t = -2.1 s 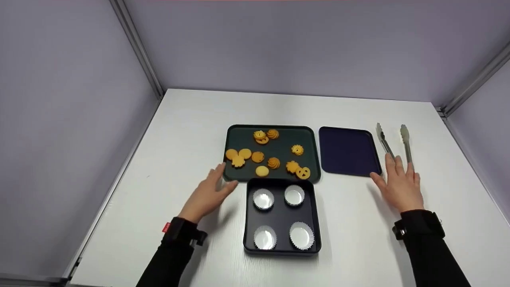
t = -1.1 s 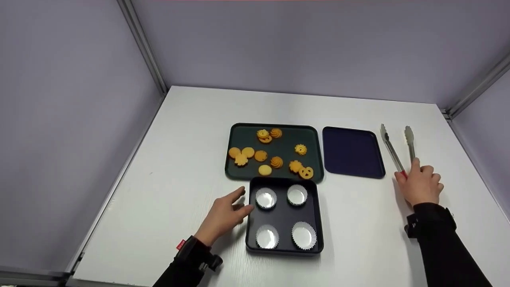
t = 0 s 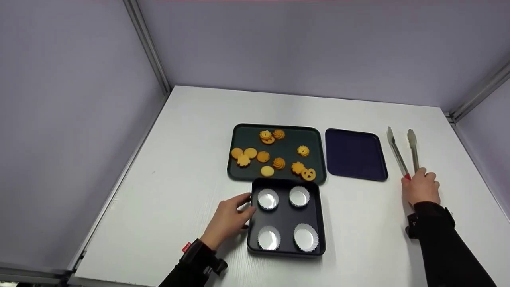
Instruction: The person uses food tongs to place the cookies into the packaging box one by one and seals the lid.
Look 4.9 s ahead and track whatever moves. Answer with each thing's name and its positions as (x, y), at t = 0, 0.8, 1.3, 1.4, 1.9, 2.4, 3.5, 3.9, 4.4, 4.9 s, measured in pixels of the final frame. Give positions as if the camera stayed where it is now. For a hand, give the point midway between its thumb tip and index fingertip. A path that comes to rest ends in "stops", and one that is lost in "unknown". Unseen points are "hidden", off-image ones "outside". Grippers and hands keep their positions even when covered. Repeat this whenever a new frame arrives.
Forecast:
metal tongs with red handle: (409, 161) (397, 145) (351, 157) (346, 160) (336, 164) (336, 164) (336, 169) (340, 190) (340, 199) (340, 199)
round ridged cookie with dark center: (303, 151) (303, 151) (303, 151) (303, 151) (303, 151) (305, 150) (303, 154) (301, 180) (302, 192) (301, 194)
right hand: (412, 176) (404, 159) (364, 171) (360, 175) (356, 182) (355, 182) (360, 184) (369, 200) (369, 207) (367, 205)

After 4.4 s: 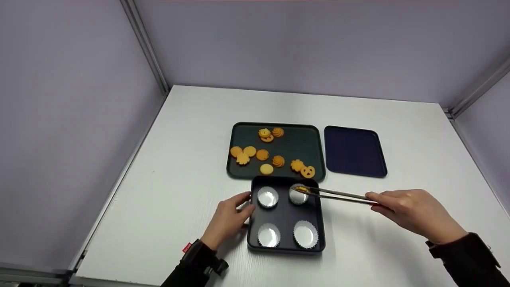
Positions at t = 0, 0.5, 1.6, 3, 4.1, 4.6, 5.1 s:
metal tongs with red handle: (339, 195) (339, 195) (341, 198) (349, 172) (349, 178) (349, 175) (343, 170)
pretzel-shaped cookie: (308, 171) (308, 171) (308, 171) (308, 171) (311, 169) (313, 164) (300, 152)
right hand: (368, 203) (366, 202) (373, 205) (377, 183) (378, 193) (379, 191) (373, 187)

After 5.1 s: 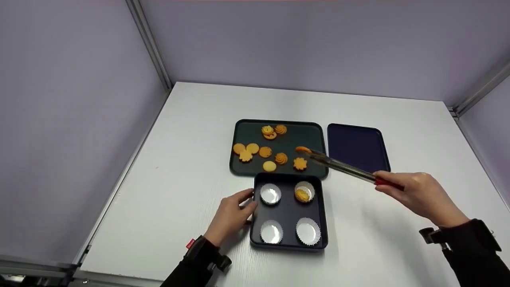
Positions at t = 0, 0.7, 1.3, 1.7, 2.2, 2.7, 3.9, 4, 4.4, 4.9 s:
metal tongs with red handle: (347, 168) (315, 196) (311, 196) (310, 195) (310, 195) (312, 196) (341, 172) (340, 173) stops
pretzel-shaped cookie: (303, 150) (272, 186) (268, 189) (268, 197) (268, 199) stops
right hand: (376, 185) (346, 207) (340, 208) (339, 207) (339, 206) (342, 207) (361, 186) (361, 187) (361, 191) (358, 187)

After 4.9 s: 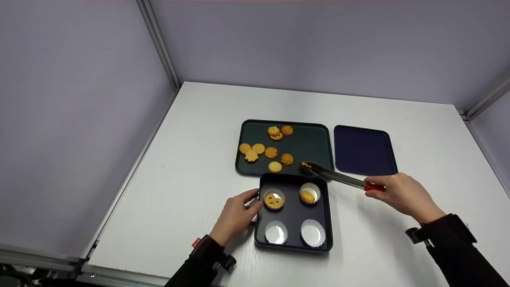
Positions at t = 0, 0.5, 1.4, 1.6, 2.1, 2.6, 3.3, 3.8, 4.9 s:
metal tongs with red handle: (344, 178) (345, 167) (352, 175) (352, 175) (352, 175) (352, 171) (354, 174) (348, 175) (349, 175)
flower-shaped cookie: (307, 166) (311, 154) (311, 161) (311, 162) (312, 161) (311, 153) (314, 155) (308, 156) (310, 161)
right hand: (364, 190) (368, 181) (373, 190) (374, 191) (376, 193) (375, 189) (376, 192) (365, 191) (374, 192)

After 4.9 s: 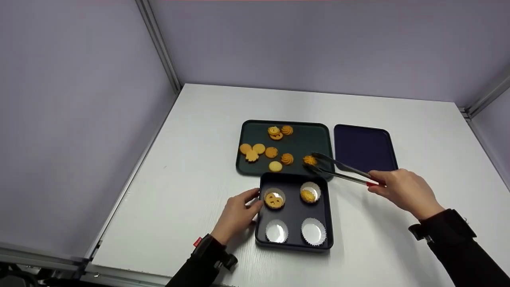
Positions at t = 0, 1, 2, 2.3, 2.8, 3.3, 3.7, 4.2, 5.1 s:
metal tongs with red handle: (349, 173) (358, 196) (366, 223) (365, 222) (365, 219) (368, 213) (368, 212) (363, 217) (357, 222)
flower-shaped cookie: (310, 160) (304, 186) (310, 223) (310, 224) (309, 224) (309, 224) (309, 224) (309, 224) (308, 235)
right hand: (375, 190) (388, 207) (401, 232) (398, 230) (398, 226) (402, 222) (402, 221) (396, 223) (386, 227)

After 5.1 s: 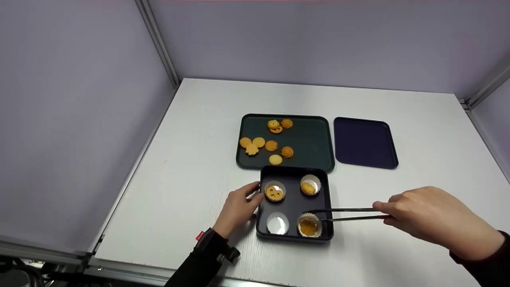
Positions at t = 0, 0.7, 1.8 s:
metal tongs with red handle: (357, 214) (353, 176) (327, 160)
right hand: (386, 218) (381, 184) (352, 173)

